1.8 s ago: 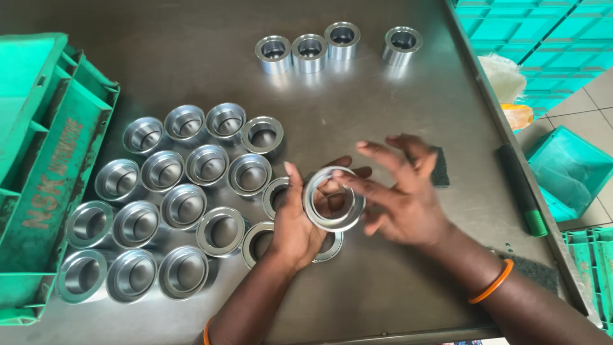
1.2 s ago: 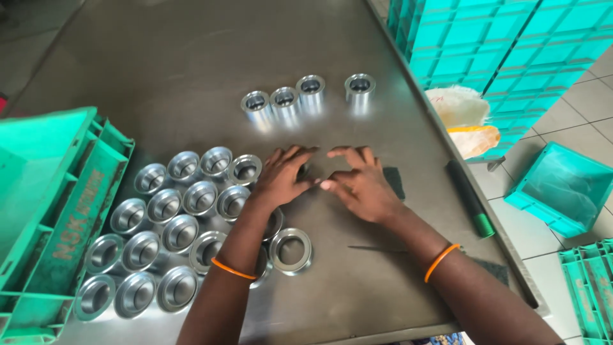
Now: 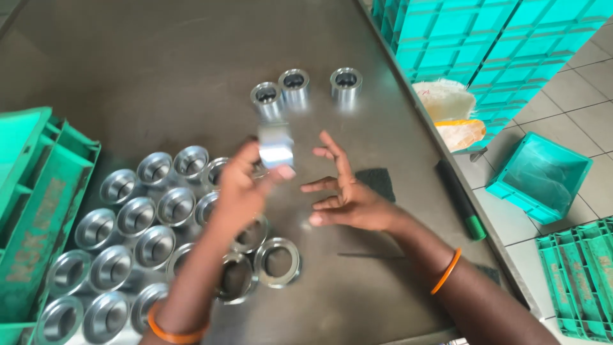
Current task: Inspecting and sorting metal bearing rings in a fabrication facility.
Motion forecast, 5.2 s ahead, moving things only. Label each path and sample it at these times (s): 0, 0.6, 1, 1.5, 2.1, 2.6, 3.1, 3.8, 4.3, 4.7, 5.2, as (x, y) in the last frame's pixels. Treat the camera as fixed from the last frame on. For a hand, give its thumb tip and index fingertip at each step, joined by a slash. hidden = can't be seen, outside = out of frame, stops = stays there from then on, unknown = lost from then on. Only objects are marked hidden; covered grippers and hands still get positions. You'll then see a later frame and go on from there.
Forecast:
shiny steel bearing ring: (275, 147) (296, 222) (292, 225) (282, 231) (278, 235) (276, 237) (267, 243) (270, 247) (267, 243) (269, 242) (274, 244)
left hand: (288, 171)/(283, 155) (326, 253)/(311, 226) (327, 261)/(310, 232) (317, 266)/(308, 241) (312, 256)/(296, 231) (312, 259)/(296, 233) (295, 252)/(297, 243) (256, 235)/(293, 232) (262, 239)/(296, 237) (269, 240)/(297, 225) (274, 243)/(301, 227)
right hand: (314, 221)/(324, 136) (328, 232)/(292, 197) (325, 242)/(288, 196) (317, 242)/(289, 196) (311, 234)/(288, 179) (310, 240)/(289, 183) (306, 238)/(283, 189) (300, 252)/(289, 194) (308, 233)/(288, 188) (303, 244)/(287, 189) (308, 248)/(293, 193)

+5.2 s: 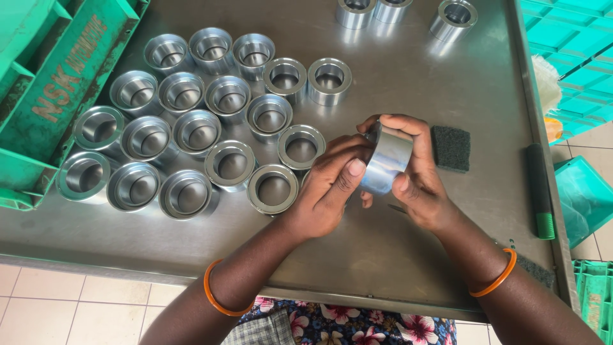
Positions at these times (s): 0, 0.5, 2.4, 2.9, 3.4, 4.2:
shiny steel bearing ring: (386, 160) (373, 157) hidden hidden hidden hidden
shiny steel bearing ring: (354, 11) (354, 11) (354, 11) (362, 28) (381, 58) (381, 58)
shiny steel bearing ring: (391, 9) (391, 9) (391, 9) (394, 31) (405, 100) (452, 165)
left hand: (355, 164)/(378, 158) (344, 155)/(378, 137) unknown
right hand: (403, 180)/(388, 116) (396, 166)/(372, 121) (382, 53)/(385, 22) (364, 58)/(370, 37) (392, 117)/(399, 84) (418, 154)/(412, 130)

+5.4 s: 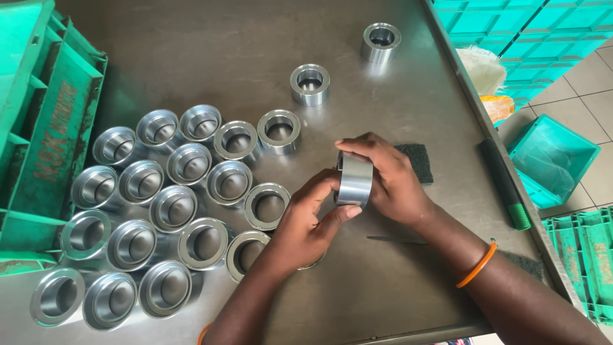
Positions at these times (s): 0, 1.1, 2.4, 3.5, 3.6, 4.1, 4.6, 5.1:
shiny steel bearing ring: (353, 180) (343, 174) (316, 199) (325, 210) (323, 207) (322, 209) (319, 216) (321, 200)
left hand: (360, 210)/(354, 188) (315, 175)/(337, 175) (290, 167)/(303, 148) (301, 163)/(324, 160) (300, 161)/(323, 159) (301, 168)/(326, 162) (299, 164)/(329, 162) (254, 153)/(269, 143)
right hand: (353, 174)/(339, 144) (357, 156)/(338, 146) (364, 260)/(332, 223) (321, 251)/(306, 193) (316, 244)/(298, 206) (312, 240)/(320, 238) (312, 240)/(338, 211) (318, 223)/(336, 170)

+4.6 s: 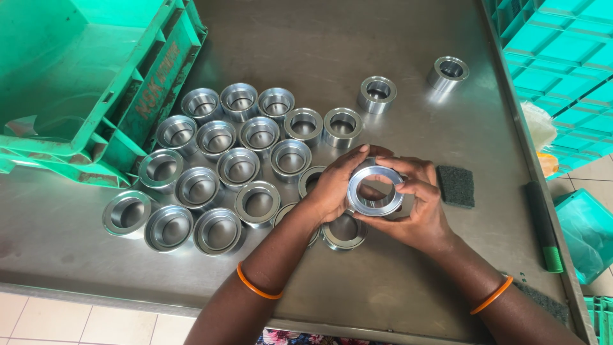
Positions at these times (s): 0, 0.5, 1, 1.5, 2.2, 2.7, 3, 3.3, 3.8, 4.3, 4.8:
shiny steel bearing ring: (377, 95) (377, 95) (377, 95) (378, 100) (415, 190) (423, 177) (419, 174) (418, 174) (415, 172) (417, 174) (407, 183)
shiny steel bearing ring: (374, 190) (371, 184) (356, 174) (353, 161) (366, 152) stops
shiny steel bearing ring: (344, 229) (344, 229) (344, 229) (340, 210) (351, 192) stops
shiny steel bearing ring: (315, 184) (315, 184) (315, 184) (317, 180) (328, 160) stops
left hand: (362, 147)/(386, 154) (334, 125)/(343, 124) (369, 176)/(356, 144) (387, 209)/(376, 167) (415, 195)/(415, 192) (426, 206)/(421, 185) (422, 203)/(415, 184) (420, 201)/(414, 182) (420, 203)/(415, 179) (419, 204)/(415, 170) (423, 216)/(419, 168)
right hand: (358, 214)/(398, 184) (360, 208)/(389, 163) (359, 197)/(378, 148) (379, 126)/(379, 100) (419, 179)/(410, 153) (416, 178)/(409, 151) (409, 179)/(401, 157) (414, 173)/(406, 147) (408, 175)/(403, 145) (401, 176)/(402, 145) (438, 164)/(428, 168)

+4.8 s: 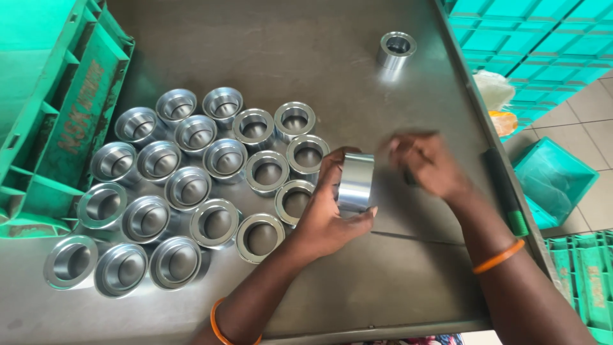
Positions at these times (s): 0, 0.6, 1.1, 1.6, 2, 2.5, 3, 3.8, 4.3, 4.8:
shiny steel bearing ring: (355, 183) (390, 213) (395, 211) (385, 216) (383, 222) (383, 208) (382, 189) (389, 169) stops
dark green scouring pad: (414, 171) (387, 173) (385, 181) hidden hidden hidden hidden (430, 165) stops
left hand: (377, 214)/(366, 164) (393, 233)/(389, 197) (395, 233)/(395, 215) (388, 232)/(391, 199) (385, 235)/(389, 203) (384, 237)/(388, 209) (397, 222)/(383, 178) (387, 207)/(376, 184) stops
right hand: (389, 152)/(381, 157) (381, 139)/(360, 159) (367, 162)/(351, 183) (348, 172)/(353, 185) (334, 184)/(346, 187) (321, 201)/(339, 195) (389, 147)/(392, 135) (389, 171)/(373, 144) (371, 178)/(360, 160) (369, 175)/(364, 146)

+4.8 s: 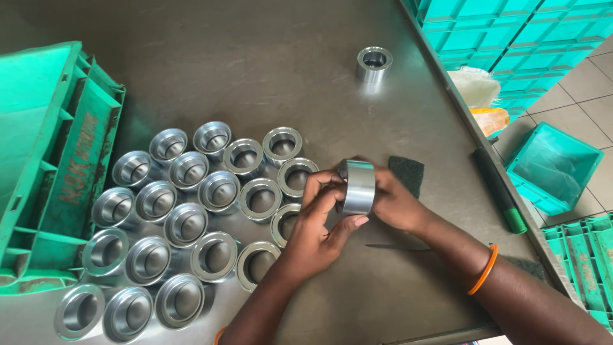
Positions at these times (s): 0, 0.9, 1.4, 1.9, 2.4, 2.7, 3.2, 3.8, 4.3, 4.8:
shiny steel bearing ring: (283, 146) (283, 146) (283, 146) (283, 146) (283, 146) (283, 146) (283, 146) (283, 146) (269, 131) (270, 129)
shiny steel bearing ring: (357, 187) (344, 192) (337, 188) (321, 189) (321, 202) (311, 203) (330, 216) (334, 208) (311, 184) (312, 185)
shiny steel bearing ring: (298, 178) (298, 178) (298, 178) (298, 178) (298, 178) (298, 178) (298, 178) (298, 178) (285, 159) (284, 158)
shiny steel bearing ring: (374, 64) (374, 64) (374, 64) (374, 64) (374, 64) (374, 64) (374, 64) (374, 64) (377, 111) (356, 223)
left hand: (363, 219)/(351, 196) (313, 184)/(332, 176) (298, 179)/(324, 182) (282, 177)/(322, 168) (292, 179)/(321, 157) (286, 184)/(303, 152) (307, 185)/(346, 182) (356, 221)/(345, 195) (333, 208)/(340, 182) (368, 234)/(362, 215)
right hand: (350, 190)/(339, 163) (344, 180)/(339, 175) (348, 179)/(337, 166) (342, 215)/(330, 174) (335, 280)/(309, 220) (372, 241)/(343, 211) (356, 176)/(349, 174) (369, 119)/(374, 92) (374, 123)/(381, 107) (350, 202)/(342, 177)

